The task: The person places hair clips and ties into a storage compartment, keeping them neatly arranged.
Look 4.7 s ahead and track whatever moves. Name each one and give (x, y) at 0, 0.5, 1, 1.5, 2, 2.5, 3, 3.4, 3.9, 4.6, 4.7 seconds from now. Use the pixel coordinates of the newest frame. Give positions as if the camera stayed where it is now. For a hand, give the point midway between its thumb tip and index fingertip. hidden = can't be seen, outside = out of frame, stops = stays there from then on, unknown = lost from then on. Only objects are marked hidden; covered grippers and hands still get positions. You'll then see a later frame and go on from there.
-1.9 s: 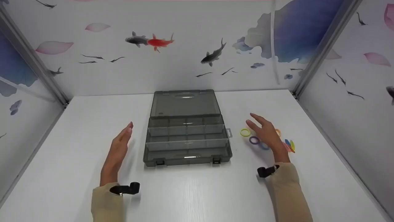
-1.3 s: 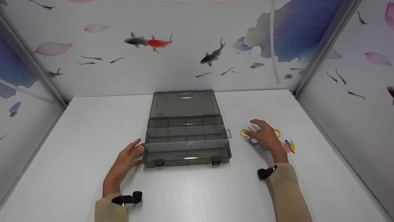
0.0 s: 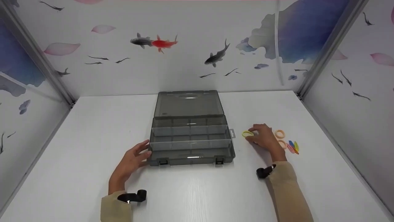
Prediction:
yellow hair tie: (248, 134) (247, 123) (231, 107) (204, 101) (179, 101) (164, 115) (162, 121) (162, 129) stops
right hand: (250, 134) (250, 124) (233, 109) (206, 104) (182, 105) (169, 117) (166, 122) (165, 122) (175, 116) (202, 116) (206, 116)

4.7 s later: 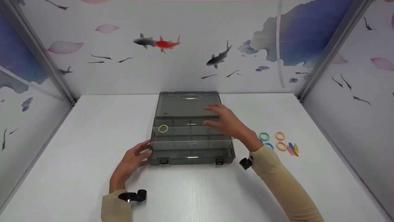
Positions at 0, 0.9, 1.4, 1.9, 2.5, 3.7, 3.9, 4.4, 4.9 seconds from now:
mint green hair tie: (264, 136) (264, 136) (264, 136) (264, 136) (264, 135) (245, 116) (237, 113) (213, 108) (190, 109)
right hand: (207, 117) (251, 129) (262, 132) (265, 136) (264, 136) (246, 118) (238, 115) (215, 110) (192, 110)

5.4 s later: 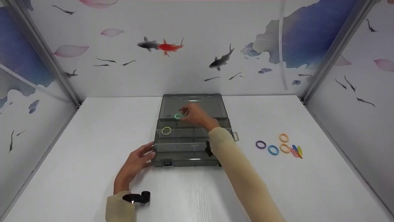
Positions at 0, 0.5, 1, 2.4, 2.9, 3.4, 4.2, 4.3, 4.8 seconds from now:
mint green hair tie: (180, 117) (175, 122) (178, 131) stops
right hand: (183, 116) (178, 122) (178, 123) (232, 122) (256, 128) (263, 135) (262, 145) stops

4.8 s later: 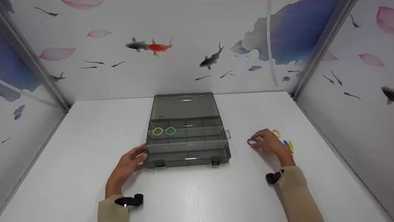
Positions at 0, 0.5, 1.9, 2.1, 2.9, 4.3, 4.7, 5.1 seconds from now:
purple hair tie: (252, 141) (248, 131) (196, 109) (189, 111) (182, 121) (181, 132) stops
right hand: (253, 143) (249, 133) (197, 112) (191, 113) (184, 124) (199, 117) (219, 121) (236, 123)

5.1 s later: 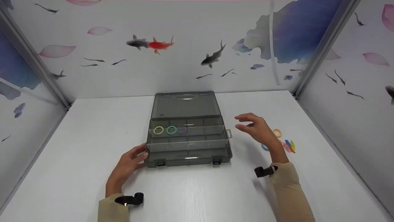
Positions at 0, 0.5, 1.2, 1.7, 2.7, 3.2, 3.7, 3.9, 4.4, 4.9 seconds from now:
blue hair tie: (265, 146) (265, 146) (265, 146) (265, 146) (262, 143) (260, 141) (254, 126) (245, 116) (219, 108) (197, 108)
right hand: (238, 122) (254, 126) (266, 138) (266, 143) (263, 144) (261, 141) (254, 126) (246, 119) (220, 111) (198, 111)

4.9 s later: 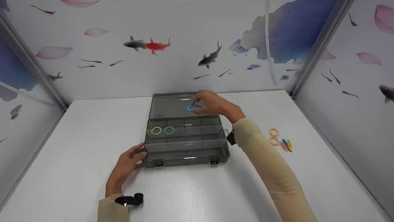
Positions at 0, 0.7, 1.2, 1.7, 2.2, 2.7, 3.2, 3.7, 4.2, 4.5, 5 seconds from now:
blue hair tie: (194, 108) (187, 115) (188, 123) (188, 126) stops
right hand: (195, 112) (189, 117) (191, 124) (192, 124) (194, 119) (202, 118) (217, 122) (241, 118) (269, 118) (277, 122) (279, 132)

